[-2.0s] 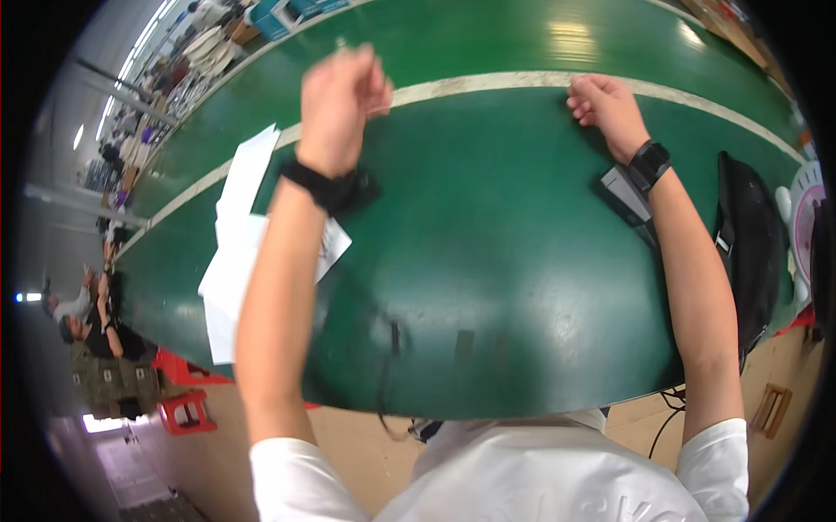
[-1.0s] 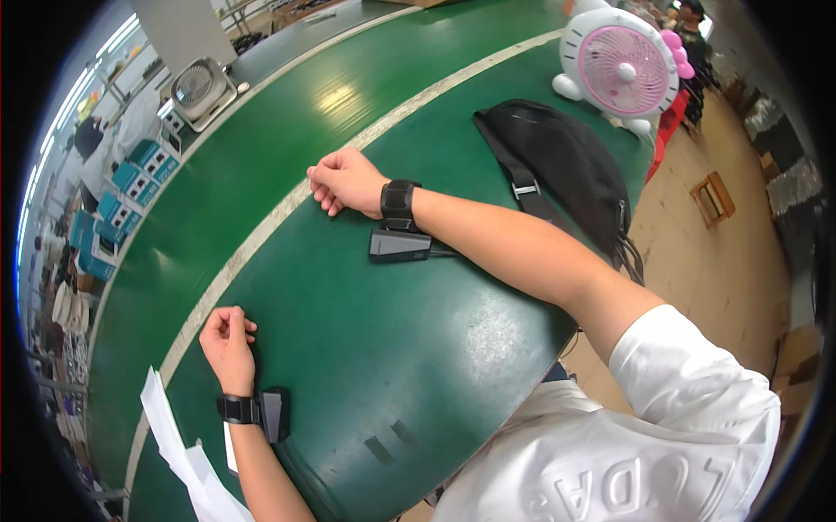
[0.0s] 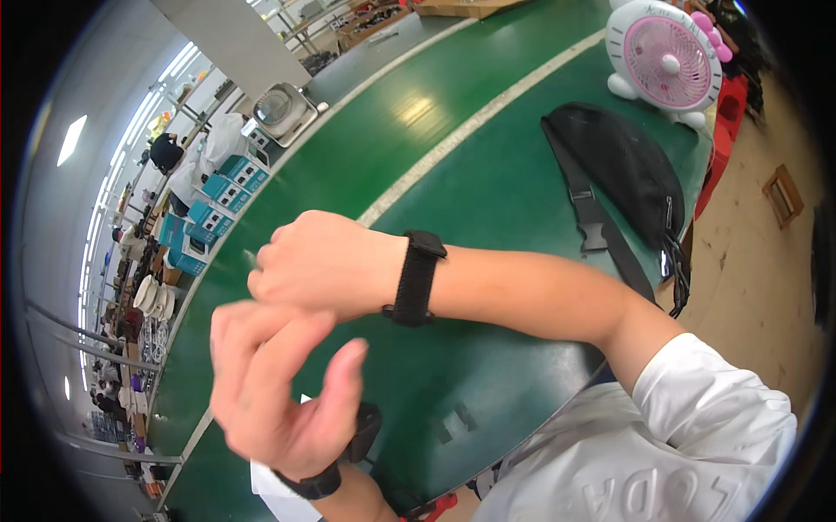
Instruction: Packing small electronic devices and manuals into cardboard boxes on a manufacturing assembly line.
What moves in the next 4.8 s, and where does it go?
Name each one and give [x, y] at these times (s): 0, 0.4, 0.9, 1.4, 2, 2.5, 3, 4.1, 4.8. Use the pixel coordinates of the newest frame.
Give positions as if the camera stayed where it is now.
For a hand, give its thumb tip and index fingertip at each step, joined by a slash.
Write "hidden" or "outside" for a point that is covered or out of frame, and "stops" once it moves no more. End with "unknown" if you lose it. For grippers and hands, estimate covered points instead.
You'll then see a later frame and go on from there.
left hand: [357, 336]/[317, 317] [414, 309]/[397, 270] [346, 314]/[339, 310] [426, 364]/[406, 355] [409, 311]/[393, 327] [426, 319]/[431, 295] [456, 435]/[497, 394] [499, 369]/[496, 333] [505, 368]/[483, 312]
right hand: [285, 305]/[298, 288] [310, 330]/[319, 314] [361, 400]/[367, 395] [354, 396]/[352, 396] [423, 465]/[428, 453] [299, 424]/[325, 386] outside/[362, 494] outside/[462, 489] outside/[416, 234]

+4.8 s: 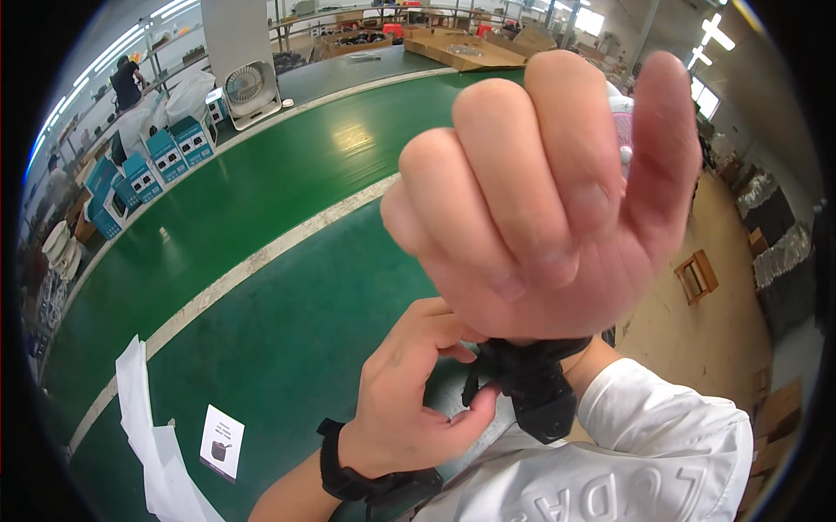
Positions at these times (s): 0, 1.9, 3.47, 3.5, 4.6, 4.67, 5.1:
left hand: [481, 383]/[483, 322] [500, 415]/[490, 364] [432, 343]/[425, 327] [432, 344]/[425, 329] [419, 331]/[404, 322] [411, 327]/[395, 321] [409, 325]/[390, 325]
right hand: [643, 76]/[605, 204] [682, 86]/[582, 203] [598, 175]/[492, 281] [592, 172]/[488, 279] [312, 116]/[360, 218] [342, 85]/[381, 209] [321, 92]/[350, 206]

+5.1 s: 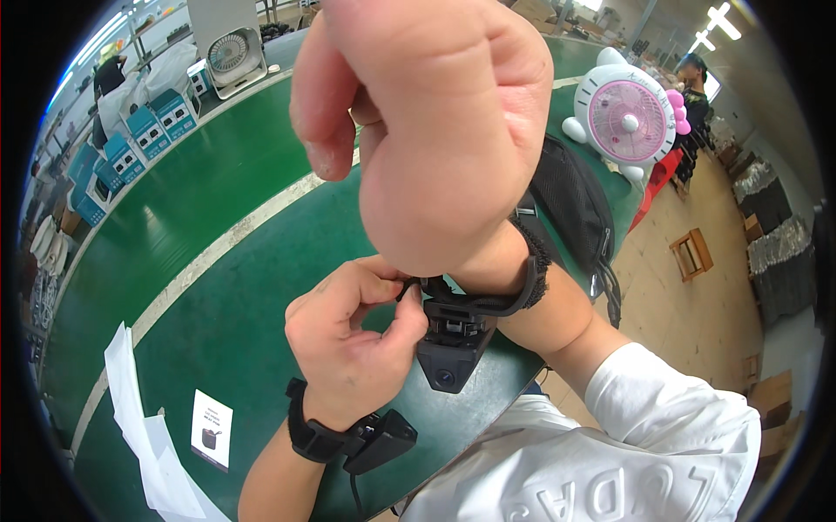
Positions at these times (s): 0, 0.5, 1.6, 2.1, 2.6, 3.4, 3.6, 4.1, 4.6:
left hand: [412, 292]/[391, 293] [432, 297]/[416, 276] [403, 307]/[395, 287] [426, 324]/[444, 284] [392, 310]/[405, 305] [420, 315]/[415, 269] [388, 281]/[390, 246] unknown
right hand: outside/[343, 129] outside/[335, 166] outside/[326, 205] outside/[373, 92] outside/[336, 130] [248, 34]/[302, 271] [314, 34]/[331, 233] [203, 469]/[167, 391] [237, 161]/[244, 189]

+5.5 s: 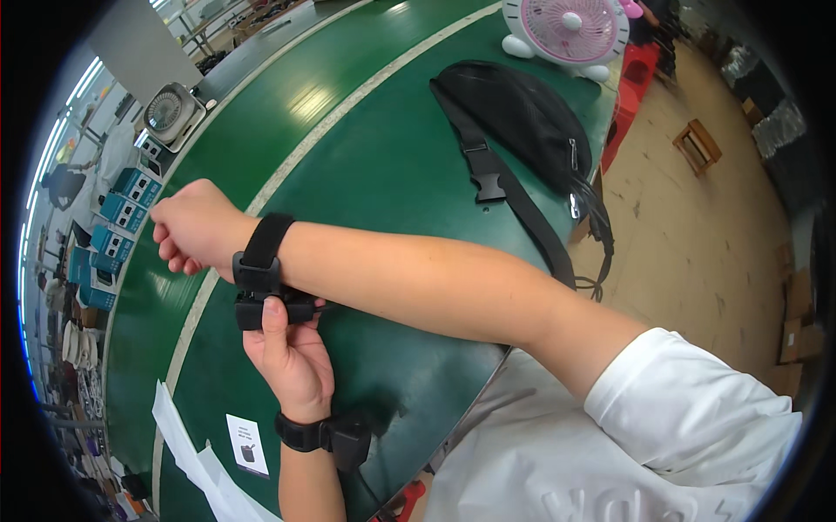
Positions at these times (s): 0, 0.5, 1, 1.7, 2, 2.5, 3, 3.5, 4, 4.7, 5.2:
left hand: [266, 301]/[267, 271] [258, 295]/[262, 281] [231, 305]/[245, 307] [234, 311]/[245, 314] [233, 311]/[244, 313] [237, 309]/[249, 312] [242, 301]/[255, 303] [251, 297]/[265, 301] [391, 329]/[393, 281] [400, 322]/[415, 272] [414, 318]/[427, 262]
right hand: [159, 220]/[166, 247] [193, 259]/[207, 265] [236, 248]/[253, 260] [239, 264]/[253, 274] [238, 267]/[252, 274] [239, 270]/[251, 274] [238, 258]/[254, 264] [242, 255]/[257, 262] [239, 258]/[255, 267] [242, 262]/[255, 270] [245, 260]/[259, 265]

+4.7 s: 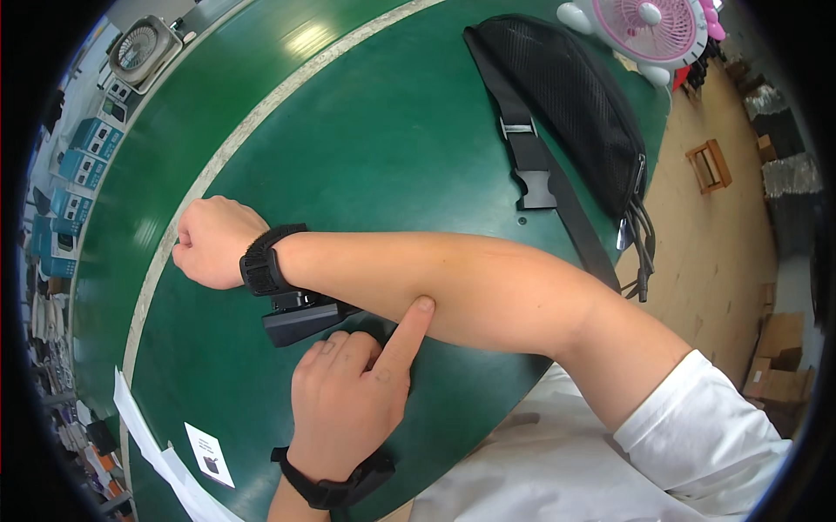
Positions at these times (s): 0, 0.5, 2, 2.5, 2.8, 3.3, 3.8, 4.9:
left hand: [390, 362]/[419, 307] [408, 356]/[439, 296] [196, 315]/[212, 314] [224, 297]/[238, 298] [231, 290]/[246, 296] [245, 286]/[255, 297] [249, 286]/[257, 295] [233, 314]/[242, 327]
right hand: [189, 251]/[206, 261] [193, 248]/[212, 253] [188, 263]/[202, 267] [191, 252]/[213, 250] [194, 249]/[215, 245] [202, 244]/[224, 246] [204, 240]/[226, 244] [198, 279]/[207, 277]

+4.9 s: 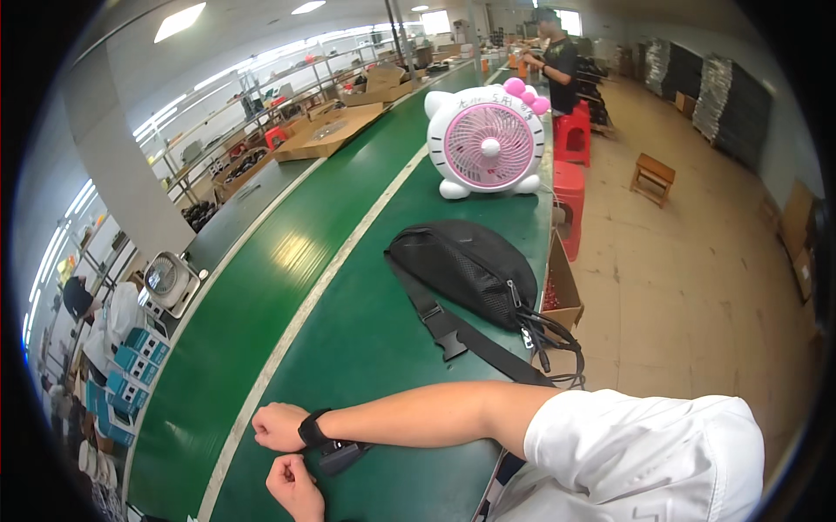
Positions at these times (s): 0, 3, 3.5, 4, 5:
right hand: [264, 436]/[270, 436] [281, 417]/[294, 421] [269, 426]/[282, 426] [260, 434]/[275, 434] [258, 433]/[274, 434]

